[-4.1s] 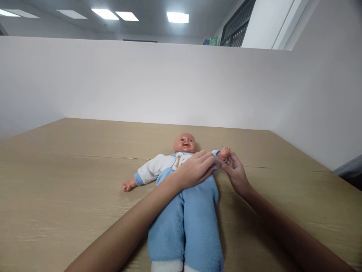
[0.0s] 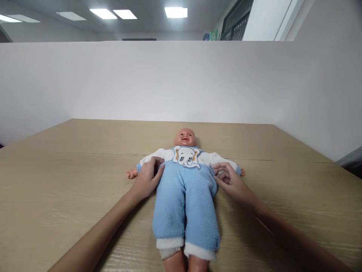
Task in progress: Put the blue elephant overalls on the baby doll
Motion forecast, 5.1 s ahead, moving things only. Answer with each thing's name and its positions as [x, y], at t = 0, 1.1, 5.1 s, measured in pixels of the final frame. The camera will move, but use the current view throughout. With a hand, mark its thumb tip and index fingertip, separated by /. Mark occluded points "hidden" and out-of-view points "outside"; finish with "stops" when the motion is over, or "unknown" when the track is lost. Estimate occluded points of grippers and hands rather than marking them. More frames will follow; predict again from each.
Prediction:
left hand: [164, 165]/[164, 163] [214, 161]/[215, 151] unknown
right hand: [215, 177]/[216, 169] [223, 184]/[223, 166] [197, 177]/[196, 184]

